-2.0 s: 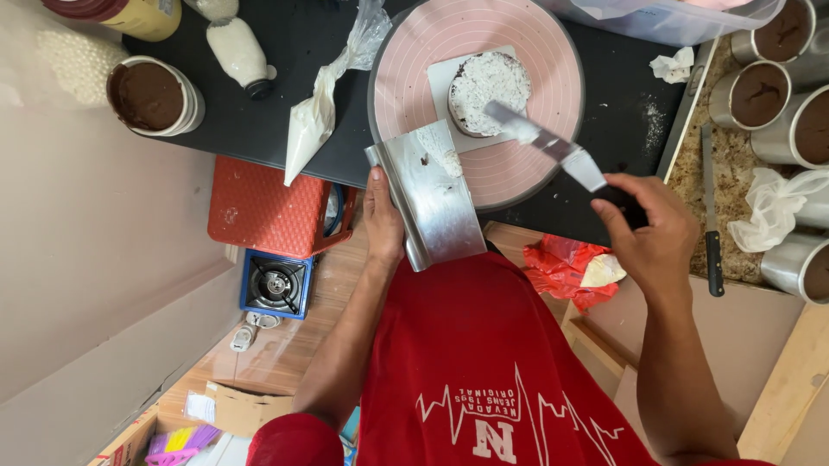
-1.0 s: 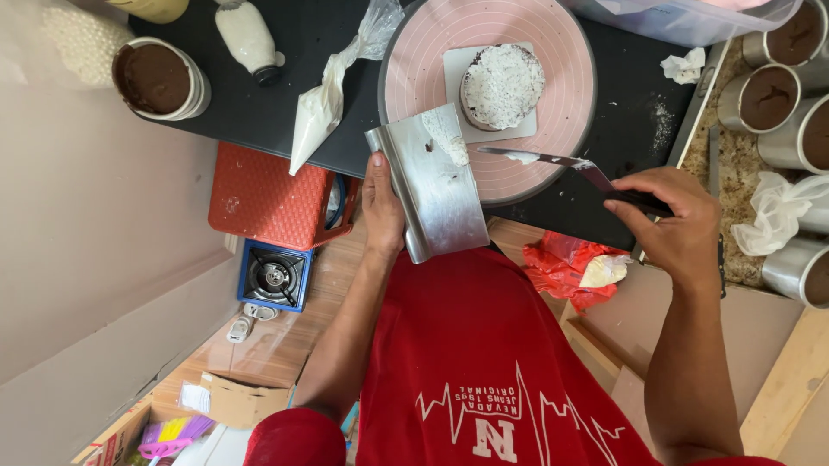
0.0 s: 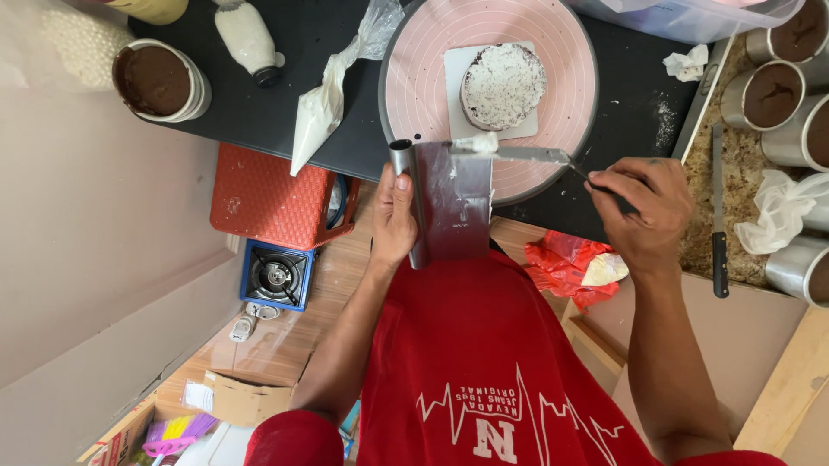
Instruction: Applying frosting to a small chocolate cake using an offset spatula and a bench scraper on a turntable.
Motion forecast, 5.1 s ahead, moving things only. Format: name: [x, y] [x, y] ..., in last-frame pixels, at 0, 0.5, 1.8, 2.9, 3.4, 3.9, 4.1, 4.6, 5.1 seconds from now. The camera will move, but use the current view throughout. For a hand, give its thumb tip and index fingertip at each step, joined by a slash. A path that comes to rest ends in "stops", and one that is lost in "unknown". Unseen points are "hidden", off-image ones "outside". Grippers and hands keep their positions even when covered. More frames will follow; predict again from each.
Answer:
offset spatula with black handle: [547, 155] [552, 142] [581, 144] [534, 166] [571, 141] [548, 145] [522, 166] [525, 175] [573, 119]
steel bench scraper: [444, 203] [440, 201] [433, 190] [443, 207] [434, 201] [443, 206] [446, 207] [437, 195] [457, 205]
left hand: [402, 176]/[417, 177] [392, 172]/[411, 186] [384, 170]/[406, 169] [395, 184]/[417, 182] [385, 181]/[405, 168] [393, 182]/[415, 177] [396, 182]/[420, 175] [385, 176]/[411, 186] [408, 176]/[427, 192]
right hand: [592, 183]/[597, 180] [598, 175]/[599, 152] [629, 172]/[631, 151] [570, 199]/[577, 178] [622, 172]/[617, 155] [583, 178]/[587, 160] [558, 201]/[563, 178] [564, 203]/[567, 182] [614, 147]/[621, 132]

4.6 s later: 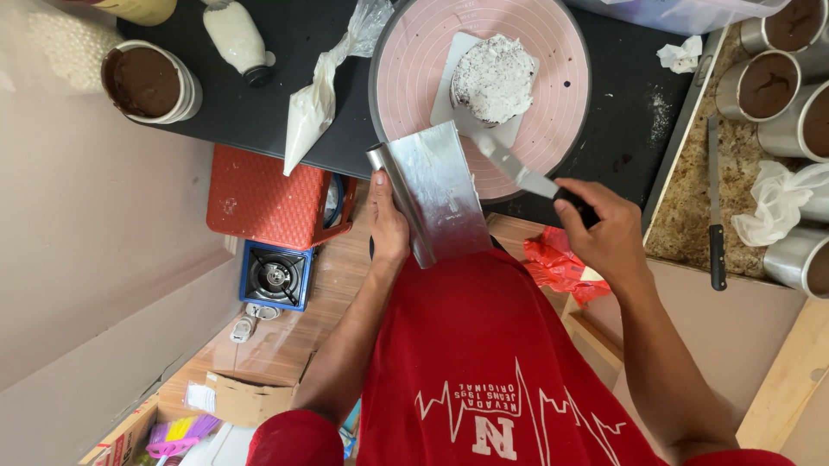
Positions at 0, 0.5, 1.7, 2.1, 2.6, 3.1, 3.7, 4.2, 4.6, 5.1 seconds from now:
offset spatula with black handle: [521, 173] [568, 118] [543, 173] [530, 167] [626, 89] [570, 21] [522, 44] [518, 49] [538, 30] [514, 62]
steel bench scraper: [433, 194] [452, 205] [434, 175] [490, 199] [421, 172] [423, 188] [411, 172] [404, 163] [433, 188] [420, 164]
left hand: [380, 175]/[406, 185] [403, 175]/[423, 191] [378, 137]/[417, 139] [440, 147]/[476, 157] [366, 144]/[403, 135] [364, 163]/[401, 148] [342, 157]/[376, 147] [339, 151]/[374, 140] [375, 160]/[394, 154] [356, 147]/[388, 138]
right hand: [560, 202]/[562, 181] [610, 146]/[616, 131] [597, 187]/[589, 165] [541, 201]/[520, 205] [638, 140]/[645, 125] outside [609, 3]/outside [603, 29]/[557, 19] outside [578, 33]/[546, 16]

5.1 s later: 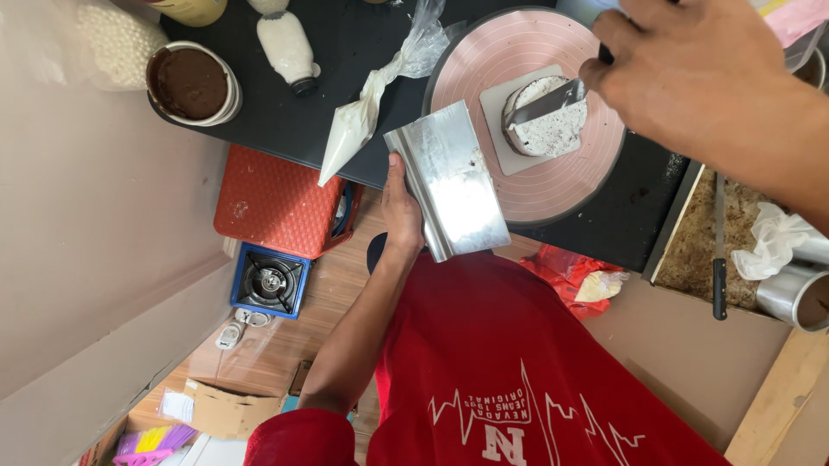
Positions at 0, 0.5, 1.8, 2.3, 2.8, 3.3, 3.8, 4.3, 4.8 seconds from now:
offset spatula with black handle: [570, 95] [587, 127] [591, 128] [642, 84] [653, 159] [598, 188] [575, 200] [547, 202] [620, 157]
steel bench scraper: [448, 181] [441, 163] [431, 172] [462, 204] [467, 204] [463, 197] [474, 192] [492, 204] [440, 174]
left hand: [392, 159]/[417, 154] [381, 142]/[408, 133] [367, 161]/[392, 145] [409, 173]/[428, 165] [422, 170]/[433, 166] [407, 161]/[431, 162] [433, 146]/[468, 155] [458, 151]/[495, 162] [389, 146]/[424, 144]
right hand: [636, 75]/[606, 57] [640, 117]/[632, 94] [649, 127]/[656, 109] [715, 90]/[692, 82] [671, 175]/[665, 158] [628, 208]/[624, 192] [611, 216]/[605, 200] [561, 235]/[537, 242] [654, 194]/[664, 170]

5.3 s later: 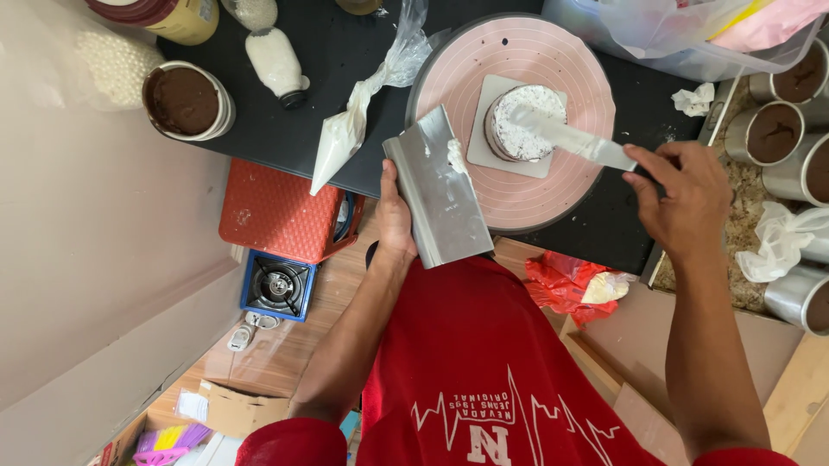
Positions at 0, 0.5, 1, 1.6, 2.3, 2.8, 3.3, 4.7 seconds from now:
offset spatula with black handle: [596, 149] [572, 151] [597, 143] [581, 206] [619, 205] [735, 240] [689, 258] [666, 147]
steel bench scraper: [439, 188] [468, 213] [475, 218] [496, 219] [526, 227] [563, 221] [623, 237] [618, 219]
left hand: [383, 163]/[419, 156] [417, 180]/[419, 176] [422, 185]/[420, 176] [453, 172]/[484, 181] [485, 172]/[520, 186] [509, 162]/[540, 183] [568, 181]/[582, 201] [564, 213]/[542, 200]
right hand: [631, 180]/[633, 156] [599, 177]/[604, 157] [621, 182]/[629, 162] [583, 220]/[582, 193] [600, 243]/[568, 240] [658, 275]/[657, 258] [638, 300]/[652, 280] [598, 263]/[589, 253]

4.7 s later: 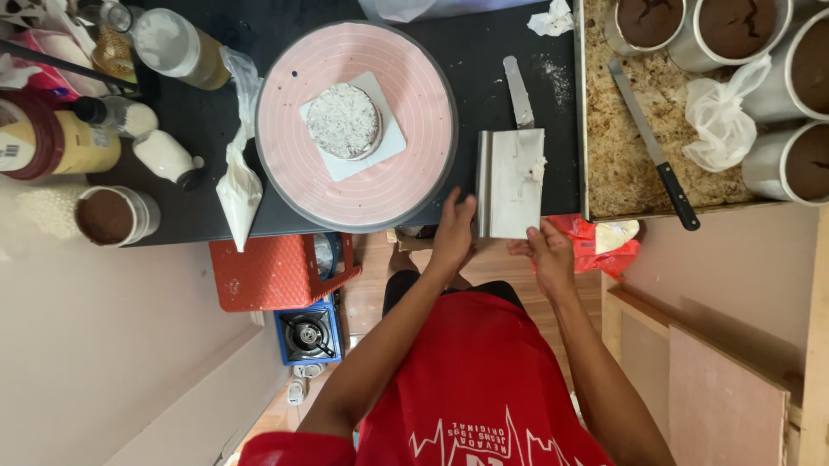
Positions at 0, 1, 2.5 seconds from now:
steel bench scraper: [510, 184] [489, 141] [489, 141]
small frosted cake on square board: [346, 123] [364, 129] [390, 114]
left hand: [467, 195]/[457, 188] [362, 208]/[363, 186] [300, 164]/[308, 149]
right hand: [530, 228]/[521, 221] [441, 163]/[438, 143] [447, 133]/[438, 126]

